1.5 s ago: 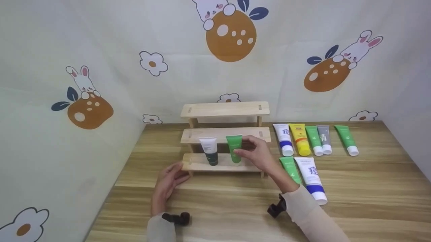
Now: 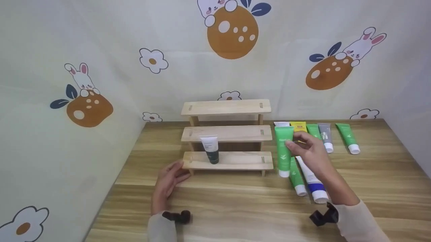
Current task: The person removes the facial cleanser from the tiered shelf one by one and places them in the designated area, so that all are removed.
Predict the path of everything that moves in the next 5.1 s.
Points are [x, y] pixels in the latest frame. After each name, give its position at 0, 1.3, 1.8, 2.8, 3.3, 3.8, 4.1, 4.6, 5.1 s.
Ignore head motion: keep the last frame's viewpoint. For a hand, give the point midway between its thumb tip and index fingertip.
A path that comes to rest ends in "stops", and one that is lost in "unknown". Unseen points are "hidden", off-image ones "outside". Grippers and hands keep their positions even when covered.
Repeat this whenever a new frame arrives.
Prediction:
green cleanser tube with white cap: [284, 151] [335, 160] [331, 168] [330, 173] stops
right hand: [284, 142] [331, 149] [329, 158] [326, 164] [326, 162] [325, 152] [310, 146] [288, 144] [266, 149]

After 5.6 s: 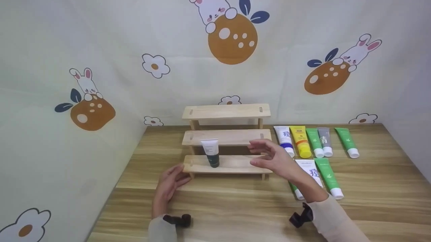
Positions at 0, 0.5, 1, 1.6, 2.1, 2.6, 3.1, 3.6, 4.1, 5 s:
white and dark green cleanser tube: [212, 153] [212, 153] [212, 153] [212, 153] [211, 154] [212, 154] [221, 152] [255, 150] [282, 151] [321, 154]
right hand: [248, 154] [234, 157] [226, 157] [217, 153] [212, 152] [209, 153] [220, 151] [253, 147] [280, 145] [320, 147]

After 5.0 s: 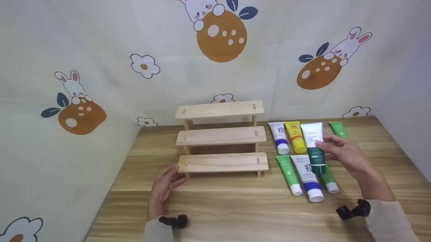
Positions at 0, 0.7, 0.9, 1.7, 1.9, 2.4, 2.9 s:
white and dark green cleanser tube: [315, 149] [330, 155] [333, 158] [336, 167] stops
right hand: [314, 143] [327, 151] [332, 154] [333, 163] stops

